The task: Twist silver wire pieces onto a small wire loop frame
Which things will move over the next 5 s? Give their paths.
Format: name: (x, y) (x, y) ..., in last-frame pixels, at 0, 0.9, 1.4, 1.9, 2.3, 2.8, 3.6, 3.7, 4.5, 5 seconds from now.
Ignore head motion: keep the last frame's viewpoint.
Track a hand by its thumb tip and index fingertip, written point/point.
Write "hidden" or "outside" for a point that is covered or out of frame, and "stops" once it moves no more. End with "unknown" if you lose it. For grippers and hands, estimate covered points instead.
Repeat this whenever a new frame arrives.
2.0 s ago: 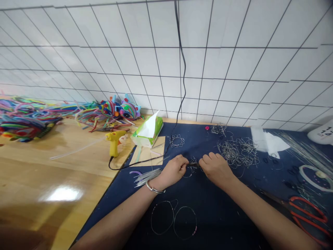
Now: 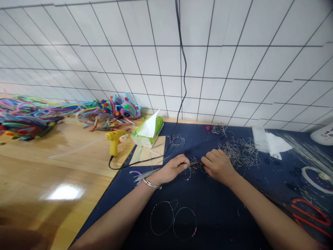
small dark pliers: (198, 164) (197, 166) (194, 171) (194, 173) (197, 169) (199, 166) (199, 162) (199, 162) (199, 160) (198, 164)
small wire loop frame with silver wire petals: (188, 171) (188, 173) (185, 180) (184, 181) (186, 177) (188, 172) (192, 171) (193, 172) (189, 169) (188, 169)
left hand: (188, 165)/(189, 168) (188, 166)/(189, 169) (188, 173)/(188, 177) (188, 175)/(187, 180) (188, 169)/(188, 172) (189, 166)/(190, 168) (192, 167)/(192, 168) (193, 168)/(193, 168) (189, 162)/(187, 164) (187, 161)/(186, 164)
right hand: (205, 162)/(206, 163) (204, 164)/(206, 166) (203, 167)/(205, 170) (203, 170)/(205, 171) (202, 168)/(205, 169) (199, 170)/(203, 170) (197, 167)/(198, 168) (198, 166)/(198, 169) (198, 166)/(198, 167) (195, 173)/(197, 170)

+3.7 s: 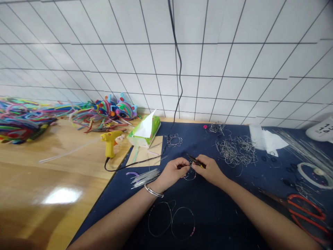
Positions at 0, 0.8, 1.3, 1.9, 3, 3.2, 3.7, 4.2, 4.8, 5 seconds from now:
small dark pliers: (196, 161) (196, 160) (195, 163) (197, 161) (198, 161) (201, 161) (200, 165) stops
left hand: (190, 167)/(191, 167) (186, 162)/(185, 164) (184, 160)/(183, 163) (185, 161)/(184, 164) (188, 164)/(186, 165) (187, 164)/(186, 163) (186, 163)/(186, 163) (184, 160)/(183, 162) (185, 164)/(185, 165) (185, 163)/(186, 165)
right hand: (195, 166)/(196, 168) (195, 165)/(196, 166) (192, 173)/(194, 169) (194, 169)/(196, 167) (196, 165)/(199, 167) (202, 166)/(204, 167) (200, 171)/(206, 171) (199, 170)/(206, 173) stops

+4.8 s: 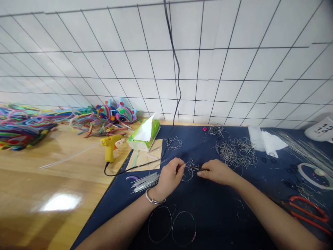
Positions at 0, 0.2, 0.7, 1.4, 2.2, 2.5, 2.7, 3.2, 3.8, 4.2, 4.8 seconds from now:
small dark pliers: (200, 169) (200, 170) (201, 170) (200, 170) (197, 166) (198, 162) (198, 163) (197, 165) stops
small wire loop frame with silver wire petals: (188, 171) (189, 172) (188, 172) (187, 172) (187, 174) (188, 175) (189, 177) (191, 179) stops
left hand: (184, 167)/(185, 168) (185, 167)/(185, 168) (186, 167)/(185, 166) (186, 167)/(184, 167) (186, 166)/(183, 167) (188, 169)/(185, 169) (189, 170)/(185, 170) (191, 173)/(188, 172) (191, 172)/(190, 173) (191, 175)/(190, 174) (193, 175)/(193, 173)
right hand: (199, 174)/(207, 178) (199, 174)/(208, 178) (199, 174)/(208, 177) (199, 175)/(207, 178) (193, 174)/(196, 173) (194, 168)/(197, 168) (195, 167)/(196, 169) (196, 172)/(196, 173) (198, 174)/(199, 176) stops

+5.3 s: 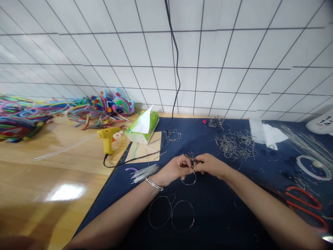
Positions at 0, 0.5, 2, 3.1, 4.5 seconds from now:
small dark pliers: (194, 160) (194, 160) (200, 155) (194, 157) (194, 157)
small wire loop frame with silver wire petals: (189, 173) (189, 173) (184, 162) stops
left hand: (194, 171)/(191, 168) (194, 171)/(192, 168) (184, 156)/(184, 152) (183, 156)/(183, 156) (181, 155)/(182, 156)
right hand: (196, 169)/(198, 170) (196, 168)/(199, 169) (199, 159)/(204, 162) stops

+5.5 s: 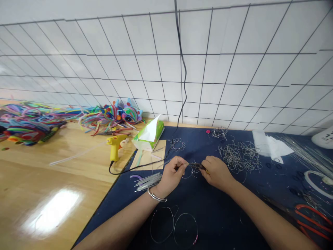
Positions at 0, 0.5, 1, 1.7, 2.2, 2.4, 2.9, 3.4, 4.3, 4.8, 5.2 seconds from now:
small dark pliers: (199, 166) (199, 167) (204, 163) (205, 161) (208, 157) stops
small wire loop frame with silver wire petals: (190, 171) (190, 171) (192, 171) (194, 171) (195, 165) (196, 164) (198, 163) (197, 163) (195, 165) stops
left hand: (187, 164)/(187, 165) (186, 165)/(187, 165) (190, 167)/(189, 165) (191, 171)/(192, 161) (186, 164)/(186, 157) (188, 168)/(189, 159) (191, 170)/(192, 163) (191, 170)/(191, 164) (186, 163)/(188, 163) (187, 164)/(189, 163) (185, 164)/(189, 165)
right hand: (203, 169)/(206, 170) (203, 169)/(206, 170) (202, 165)/(204, 168) (201, 164)/(200, 168) (203, 159)/(202, 161) (204, 157)/(204, 159) stops

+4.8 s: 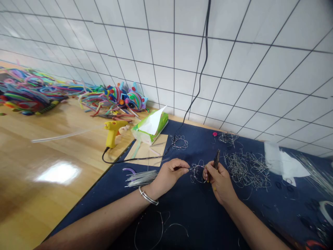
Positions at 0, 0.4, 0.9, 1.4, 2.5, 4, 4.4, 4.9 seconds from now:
small dark pliers: (215, 165) (216, 164) (214, 164) (215, 164) (214, 164) (207, 170) (205, 172) (202, 173)
small wire loop frame with silver wire petals: (198, 173) (198, 173) (197, 173) (197, 173) (198, 173) (195, 184) (194, 187) (194, 192)
left hand: (188, 170)/(190, 169) (186, 169)/(191, 171) (187, 169)/(186, 171) (183, 164)/(184, 165) (190, 170)/(193, 178) (194, 176)/(192, 187) (196, 178)/(195, 182) (196, 185)/(194, 185)
right hand: (210, 165)/(208, 168) (210, 166)/(208, 168) (207, 167)/(206, 169) (209, 166)/(207, 168) (209, 167)/(207, 169) (202, 177)/(201, 178) (201, 179)/(200, 181) (199, 180)/(199, 183)

